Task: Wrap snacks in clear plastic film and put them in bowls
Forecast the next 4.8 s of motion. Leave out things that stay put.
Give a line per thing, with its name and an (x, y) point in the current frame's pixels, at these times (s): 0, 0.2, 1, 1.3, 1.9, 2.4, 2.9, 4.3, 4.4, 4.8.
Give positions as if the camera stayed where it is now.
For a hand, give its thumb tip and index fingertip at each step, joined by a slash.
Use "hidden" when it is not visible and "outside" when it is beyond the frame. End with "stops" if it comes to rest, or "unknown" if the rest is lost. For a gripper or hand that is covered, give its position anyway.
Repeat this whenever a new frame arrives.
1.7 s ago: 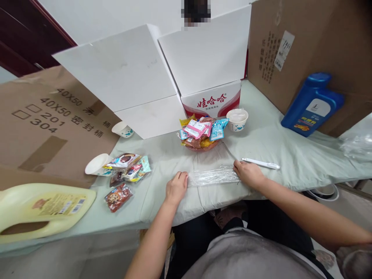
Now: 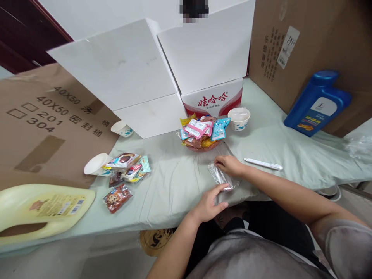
clear plastic film: (221, 177) (221, 177) (226, 179) (226, 175) (224, 172) (221, 170) (219, 171) (266, 87) stops
left hand: (228, 204)/(229, 186) (227, 201)/(230, 187) (221, 186)/(225, 182) (221, 177)/(222, 177) (220, 177)/(226, 171) (218, 174)/(221, 173) (211, 172)/(215, 171) (215, 172)/(218, 173) stops
right hand: (216, 165)/(214, 165) (212, 167)/(212, 166) (217, 163)/(218, 162) (224, 162)/(224, 157) (227, 185)/(226, 185) (220, 164)/(222, 164) (225, 175)/(221, 175) (249, 120)/(247, 113) (240, 125)/(237, 118) (222, 138)/(221, 134)

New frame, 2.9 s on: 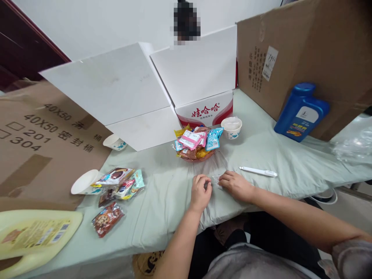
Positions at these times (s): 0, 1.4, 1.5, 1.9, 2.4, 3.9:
clear plastic film: (215, 181) (255, 98) (255, 98) (255, 98) (255, 98) hidden
orange bowl of snack packets: (196, 144) (196, 144) (196, 144) (196, 145) (238, 134) (246, 108)
left hand: (208, 183)/(211, 182) (211, 183)/(215, 183) (211, 183)/(215, 183) (211, 183)/(215, 183) (211, 183)/(215, 184) (215, 185)/(217, 184)
right hand: (222, 185)/(218, 186) (242, 128)/(239, 121) (234, 133)/(230, 127) (217, 147)/(215, 143) (256, 145)/(257, 142) unknown

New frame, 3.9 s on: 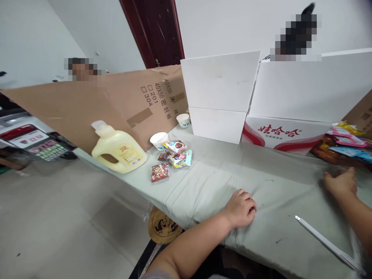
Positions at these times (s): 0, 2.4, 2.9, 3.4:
white paper cup with teal print: (184, 120) (184, 120) (175, 120) (165, 120)

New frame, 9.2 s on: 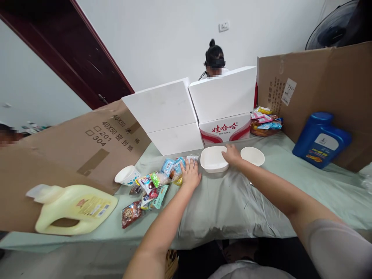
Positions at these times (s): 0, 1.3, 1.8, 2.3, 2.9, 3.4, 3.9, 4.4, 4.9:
white pen-shaped cutter: hidden (265, 196) (284, 190) stops
yellow snack packet: hidden (241, 204) (235, 204) (232, 202) (238, 209) (237, 215) (216, 160) stops
clear plastic film: hidden (235, 199) (234, 199) (225, 196) (231, 207) (238, 197) (229, 193) (232, 198) (232, 196)
left hand: (199, 173)/(196, 162) (229, 205)/(226, 199) (220, 200)/(220, 201) (225, 219)/(231, 214) (226, 217)/(229, 221) (234, 219)/(239, 208) (215, 168)/(214, 158) (217, 210)/(217, 209) (210, 200)/(210, 195)

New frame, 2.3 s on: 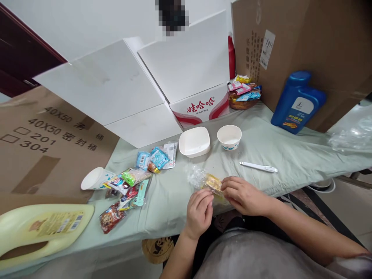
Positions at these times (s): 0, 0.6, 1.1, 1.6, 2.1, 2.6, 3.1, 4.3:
yellow snack packet: (214, 184) (222, 188) (220, 194) (194, 144) stops
clear plastic film: (206, 181) (214, 189) (220, 178) (211, 176) (215, 179) (214, 178) (214, 177) (217, 178)
left hand: (208, 202)/(213, 196) (209, 200)/(212, 202) (217, 200)/(221, 189) (193, 153)/(191, 142) (201, 194)/(201, 193) (193, 186)/(193, 181) (200, 177)/(198, 168) (189, 179)/(192, 177)
right hand: (229, 196)/(225, 200) (241, 172)/(238, 170) (222, 201)/(217, 187) (226, 189)/(222, 179) (234, 176)/(228, 180) (236, 166)/(236, 171) (224, 167)/(223, 158) (241, 169)/(241, 170)

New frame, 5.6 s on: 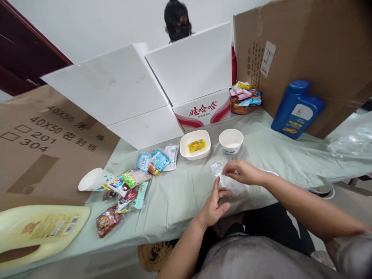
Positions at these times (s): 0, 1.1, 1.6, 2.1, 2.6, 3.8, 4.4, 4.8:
white pen-shaped cutter: (269, 173) (269, 173) (269, 173) (269, 173) (269, 173) (255, 169) (255, 171) hidden
clear plastic film: (227, 178) (225, 180) (225, 177) (220, 172) (217, 173) (235, 143) stops
blue snack packet in film: (160, 160) (160, 160) (160, 160) (160, 160) (160, 160) (159, 158) (172, 171) (214, 186)
left hand: (229, 204)/(218, 178) (221, 174)/(225, 172) (225, 179)/(226, 171) (217, 172)/(220, 166) (212, 171)/(214, 169) (171, 163)/(163, 155) (158, 173)/(159, 171) (199, 183)/(200, 178)
right hand: (226, 173)/(222, 176) (229, 196)/(224, 186) (229, 188)/(228, 188) (221, 164)/(222, 164) (224, 177)/(217, 175) (258, 175)/(256, 169) (258, 174)/(255, 170) (232, 186)/(224, 184)

